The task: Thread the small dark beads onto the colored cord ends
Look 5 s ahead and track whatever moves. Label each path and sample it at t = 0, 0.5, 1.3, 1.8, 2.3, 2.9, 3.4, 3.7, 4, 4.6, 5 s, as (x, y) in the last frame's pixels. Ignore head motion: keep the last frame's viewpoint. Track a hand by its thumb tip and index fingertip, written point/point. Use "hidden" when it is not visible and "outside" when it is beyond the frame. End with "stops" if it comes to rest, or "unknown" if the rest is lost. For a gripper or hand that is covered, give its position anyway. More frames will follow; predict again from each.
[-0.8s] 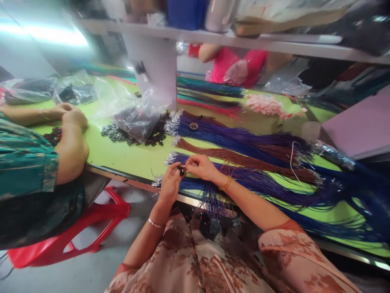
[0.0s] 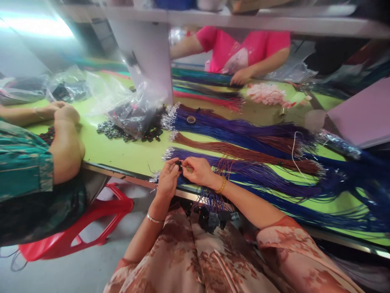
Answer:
thin brown cord: hidden hidden hidden hidden hidden (174, 135) (186, 155) (186, 162) (186, 162) (187, 164) hidden
left hand: (180, 165)/(177, 160) (180, 166)/(177, 161) (180, 161)/(179, 157) (181, 162)/(179, 158) (181, 162)/(180, 158) (181, 163)/(180, 159) (181, 162)/(179, 158) (181, 161)/(180, 157) (181, 162)/(180, 157) (184, 163)/(181, 159) (209, 192)/(215, 185)
right hand: (184, 168)/(184, 169) (183, 169)/(183, 171) (191, 141)/(192, 141) (191, 144)/(191, 140) (190, 139)/(190, 141) (178, 135)/(177, 136) (186, 156)/(186, 157) (189, 165)/(190, 166) (188, 164)/(191, 165) (188, 164)/(188, 166) (193, 153)/(193, 157)

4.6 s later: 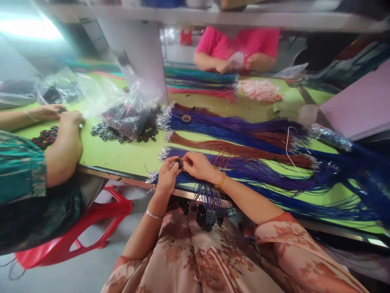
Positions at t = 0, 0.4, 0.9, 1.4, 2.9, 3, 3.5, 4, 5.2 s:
left hand: (180, 163)/(178, 158) (205, 190)/(211, 183) (173, 163)/(177, 152) (149, 145)/(150, 143) (170, 174)/(169, 163) (171, 175)/(169, 164) (172, 176)/(170, 166) (173, 178)/(171, 168) (174, 166)/(172, 162)
right hand: (184, 163)/(184, 165) (188, 152)/(189, 156) (179, 174)/(180, 175) (178, 171)/(179, 173) (178, 175)/(181, 177) (178, 174)/(182, 178) (178, 174)/(181, 178) (176, 177)/(177, 179) (188, 152)/(189, 152)

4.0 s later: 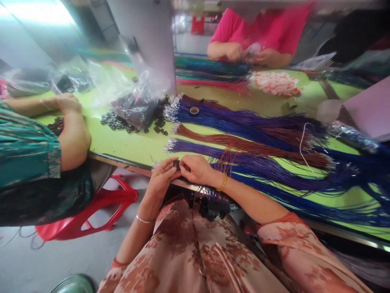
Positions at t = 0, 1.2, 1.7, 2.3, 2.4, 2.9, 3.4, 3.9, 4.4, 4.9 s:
small dark bead: (177, 164) (179, 158) (179, 157) (180, 159) (180, 159) (181, 160) (182, 160) (182, 161) (181, 161) (184, 156)
thin purple cord: hidden hidden (179, 143) (185, 157) (185, 157) (185, 157) (185, 159) (186, 160) hidden hidden
left hand: (178, 168)/(177, 159) (179, 157)/(177, 153) (179, 157)/(177, 153) (179, 158)/(178, 152) (179, 159)/(178, 152) (179, 159)/(179, 153) (180, 159)/(179, 153) (181, 158)/(179, 155) (183, 159)/(180, 156) (185, 155)/(182, 152)
right hand: (181, 168)/(182, 170) (193, 145)/(194, 145) (183, 143)/(182, 145) (186, 159)/(189, 161) (187, 160)/(190, 162) (187, 161)/(189, 163) (187, 161)/(189, 163) (186, 161)/(188, 163) (186, 162)/(186, 165) (192, 132)/(193, 133)

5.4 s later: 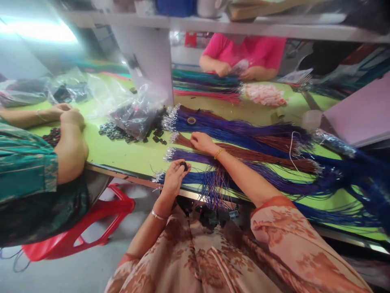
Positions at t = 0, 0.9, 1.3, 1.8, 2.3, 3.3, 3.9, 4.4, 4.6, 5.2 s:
small dark bead: hidden hidden hidden hidden hidden hidden (150, 140) (166, 169) (173, 170) (177, 173)
right hand: (193, 141)/(192, 142) (189, 161)/(189, 163) (192, 167)/(192, 168) (190, 168)/(190, 169) (191, 168)/(192, 171) (184, 175)/(184, 177) (182, 171)/(182, 173) (181, 173)/(183, 173) (183, 173)/(185, 174) (184, 176)/(183, 178)

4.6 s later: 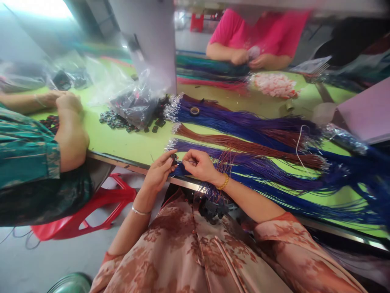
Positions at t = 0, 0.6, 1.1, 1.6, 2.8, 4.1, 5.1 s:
small dark bead: (174, 160) (178, 163) (179, 165) (177, 164) (179, 160) (182, 155) (182, 156)
left hand: (174, 159)/(175, 152) (177, 161)/(178, 156) (180, 163)/(177, 159) (177, 162)/(176, 158) (179, 160)/(178, 154) (181, 155)/(180, 150) (181, 155)/(179, 151)
right hand: (184, 163)/(186, 164) (184, 166)/(184, 168) (183, 167)/(183, 170) (192, 142)/(192, 143) (187, 163)/(188, 164) (195, 133)/(195, 134) (181, 131)/(181, 133)

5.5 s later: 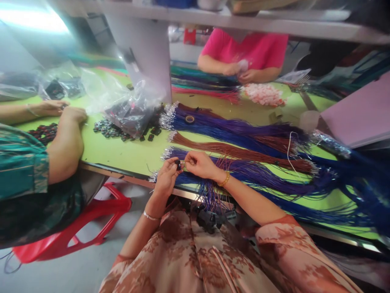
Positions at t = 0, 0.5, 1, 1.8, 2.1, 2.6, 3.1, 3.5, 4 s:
small dark bead: hidden hidden hidden hidden hidden (152, 146) (164, 168) (171, 172) (174, 175)
left hand: (178, 164)/(177, 159) (178, 164)/(177, 159) (181, 166)/(178, 161) (178, 166)/(184, 160) (152, 138)/(152, 136) (154, 148)/(153, 141) (164, 167)/(163, 161) (171, 172)/(172, 166) (175, 173)/(172, 170)
right hand: (187, 165)/(188, 166) (185, 166)/(185, 167) (185, 167)/(185, 168) (181, 173)/(181, 175) (180, 172)/(180, 174) (179, 171)/(178, 173) (178, 175)/(179, 176) (180, 175)/(179, 176) (179, 177)/(178, 179)

